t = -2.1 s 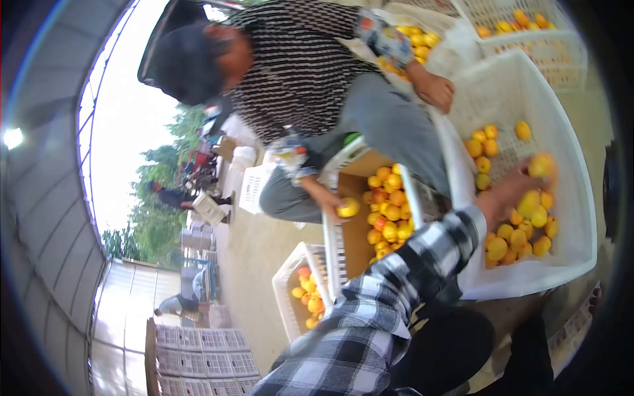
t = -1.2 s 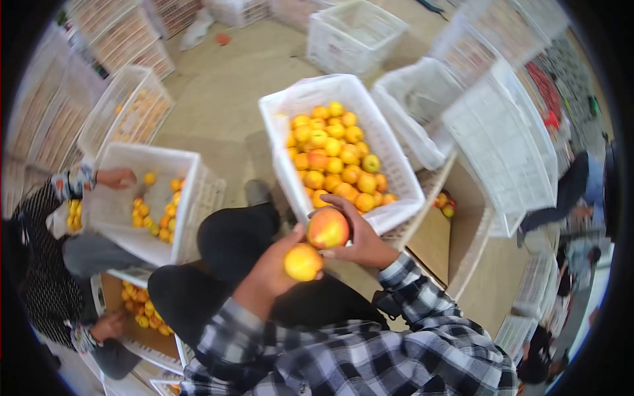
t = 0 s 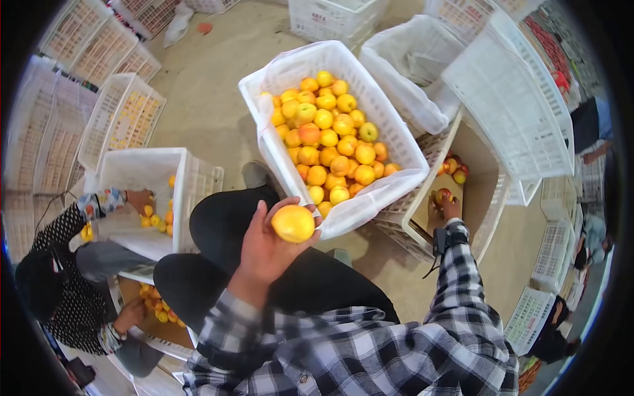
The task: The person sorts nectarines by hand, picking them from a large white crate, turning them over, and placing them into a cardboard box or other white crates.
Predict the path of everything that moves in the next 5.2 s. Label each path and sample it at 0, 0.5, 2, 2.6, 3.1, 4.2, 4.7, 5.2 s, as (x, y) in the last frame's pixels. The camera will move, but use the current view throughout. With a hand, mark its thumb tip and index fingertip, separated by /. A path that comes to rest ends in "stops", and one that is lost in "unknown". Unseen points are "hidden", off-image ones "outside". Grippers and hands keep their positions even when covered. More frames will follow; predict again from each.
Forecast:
red-orange nectarine: (442, 198) (490, 196) stops
yellow nectarine: (293, 224) (293, 202) (142, 303) (145, 260) (144, 229) (141, 225) (143, 236) (148, 234)
left hand: (263, 201)/(299, 199) (267, 196)/(305, 190) (130, 305)/(135, 291) (145, 225)/(145, 222) (165, 230)/(165, 228) (168, 230)/(167, 229) (165, 223)/(162, 213) (196, 216)/(196, 213)
right hand: (442, 194)/(448, 198) (309, 217)/(303, 180) (148, 263)/(134, 242) (154, 269)/(142, 244) (151, 234)/(143, 218) (145, 229)/(141, 218) (149, 240)/(142, 228) (148, 240)/(150, 234)

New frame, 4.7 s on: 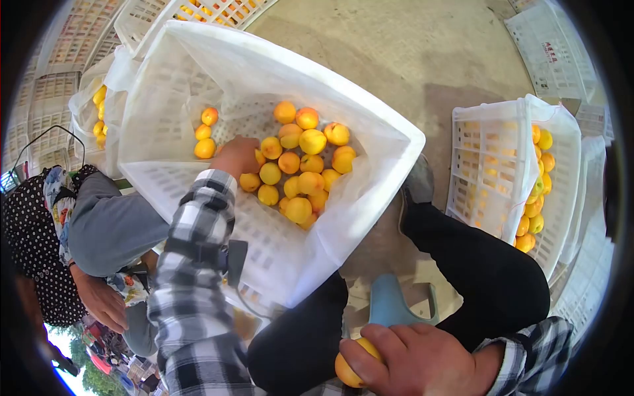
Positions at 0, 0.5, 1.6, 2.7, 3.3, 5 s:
yellow nectarine: (357, 362) (369, 358) hidden hidden hidden hidden
creased yellow-orange nectarine: hidden hidden hidden (542, 322) (533, 302) (539, 273)
green and red nectarine: hidden hidden outside (506, 312) (517, 305) (537, 324)
left hand: (252, 169)/(248, 149) (315, 181)/(313, 175) unknown
right hand: (376, 372)/(352, 345) (375, 372)/(376, 359) unknown

